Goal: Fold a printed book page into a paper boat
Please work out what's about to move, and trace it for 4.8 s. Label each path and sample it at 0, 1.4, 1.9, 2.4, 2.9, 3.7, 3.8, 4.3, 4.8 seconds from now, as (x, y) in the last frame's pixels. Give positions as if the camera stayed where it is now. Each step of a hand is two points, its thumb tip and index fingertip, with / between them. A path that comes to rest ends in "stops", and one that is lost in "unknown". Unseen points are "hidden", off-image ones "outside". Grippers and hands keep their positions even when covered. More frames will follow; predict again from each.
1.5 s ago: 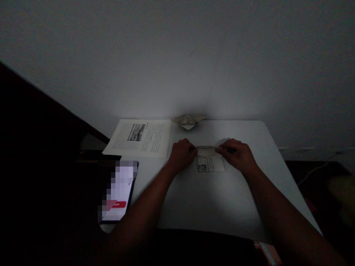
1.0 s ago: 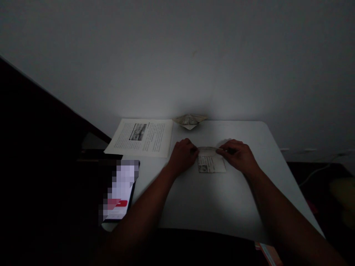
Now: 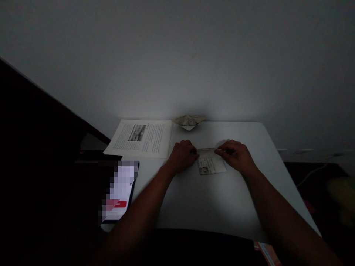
left hand: (199, 156)/(196, 154) (203, 161)/(197, 158) (203, 162)/(196, 158) (198, 154)/(197, 153) (198, 159)/(197, 152) (211, 161)/(208, 158) (210, 164)/(207, 159) (204, 172)/(206, 165) (202, 175)/(206, 167)

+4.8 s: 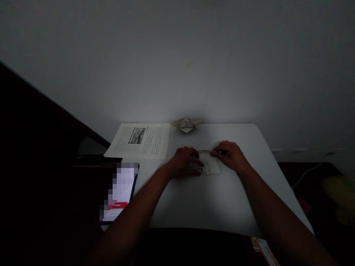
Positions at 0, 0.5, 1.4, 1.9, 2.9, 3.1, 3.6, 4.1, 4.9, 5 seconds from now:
partly folded printed book page: (207, 163) (207, 162) (204, 159) (201, 155) (198, 157) (198, 157) (197, 156) (197, 158) (198, 163) (198, 163)
left hand: (200, 175)/(204, 167) (199, 175)/(204, 167) (192, 168)/(200, 169) (191, 157)/(195, 151) (192, 164)/(193, 161) (189, 162)/(190, 156) (187, 159)/(187, 156) (187, 155)/(185, 156) (187, 156)/(183, 160) (188, 156)/(183, 160)
right hand: (211, 153)/(212, 153) (211, 153)/(213, 154) (213, 153)/(214, 152) (211, 155)/(210, 156) (209, 159)/(206, 157) (210, 159)/(206, 157) (208, 158)/(205, 157) (208, 155)/(208, 156) (205, 158)/(207, 161) (205, 158)/(208, 161)

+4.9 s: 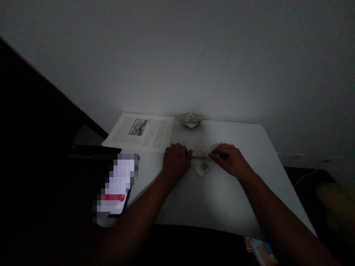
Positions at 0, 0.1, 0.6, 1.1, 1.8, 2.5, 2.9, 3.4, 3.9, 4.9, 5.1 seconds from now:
left hand: (191, 151)/(186, 155) (191, 151)/(186, 155) (192, 152)/(186, 157) (193, 154)/(186, 156) (191, 153)/(185, 154) (191, 153)/(185, 154) (191, 153)/(185, 154) (200, 159)/(198, 155) (199, 160)/(199, 158) stops

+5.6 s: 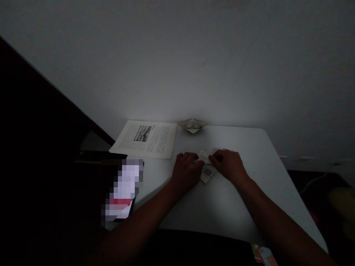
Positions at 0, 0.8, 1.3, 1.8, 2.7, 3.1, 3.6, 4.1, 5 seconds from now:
partly folded printed book page: (205, 166) (205, 166) (205, 165) (206, 166) (212, 157) (212, 157) (214, 157) (214, 159) (216, 154)
left hand: (201, 167)/(203, 164) (201, 168)/(204, 164) (202, 167)/(204, 164) (202, 167)/(202, 165) (213, 156)/(207, 145) (213, 157)/(206, 147) (214, 157)/(207, 147) (212, 159)/(205, 146) (210, 155)/(204, 146)
right hand: (210, 156)/(213, 160) (210, 155)/(213, 159) (209, 155)/(210, 156) (206, 159)/(209, 155) (215, 152)/(220, 147) (213, 154)/(217, 143) (214, 154)/(218, 141) (213, 157)/(218, 139) (216, 153)/(223, 136)

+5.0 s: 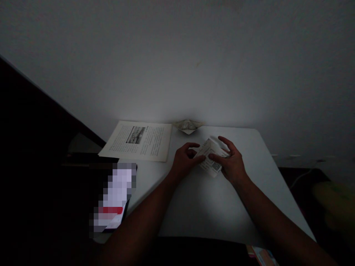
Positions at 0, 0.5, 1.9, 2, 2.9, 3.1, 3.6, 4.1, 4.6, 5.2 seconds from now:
partly folded printed book page: (212, 157) (213, 157) (210, 152) (209, 152) (206, 155) (207, 156) (205, 155) (204, 155) stops
left hand: (207, 158)/(200, 148) (206, 157)/(194, 151) (209, 155)/(205, 152) (210, 155)/(208, 155) (208, 155)/(205, 153) (209, 157)/(206, 154) (207, 156)/(206, 156) (205, 155)/(204, 156) stops
right hand: (212, 155)/(219, 138) (212, 155)/(218, 138) (214, 153)/(221, 138) (214, 153)/(220, 139) (209, 157)/(216, 159) (210, 157)/(219, 162) (211, 157)/(216, 158) (212, 157)/(217, 157) (213, 155)/(215, 156) (213, 155)/(222, 157)

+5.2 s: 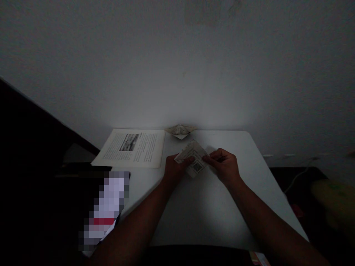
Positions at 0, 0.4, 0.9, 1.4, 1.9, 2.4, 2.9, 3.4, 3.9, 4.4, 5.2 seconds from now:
partly folded printed book page: (192, 157) (192, 158) (191, 158) (196, 169) (197, 180) (201, 168) (199, 161) (202, 163) (194, 151) (198, 152) (198, 149)
left hand: (195, 158)/(193, 160) (194, 158)/(193, 158) (193, 157)/(193, 157) (195, 166)/(199, 163) (198, 179)/(201, 174) (197, 164)/(196, 158) (195, 167)/(194, 151) (193, 167)/(194, 158) (187, 156)/(185, 149) (185, 155)/(185, 148) (183, 150)/(184, 148)
right hand: (204, 159)/(212, 160) (205, 159)/(213, 158) (207, 158)/(216, 158) (207, 159)/(206, 149) (206, 169)/(211, 167) (212, 164)/(216, 163) (211, 159)/(212, 148) (212, 154)/(212, 141) (206, 162)/(208, 149) (211, 158)/(211, 152) (214, 153)/(212, 150)

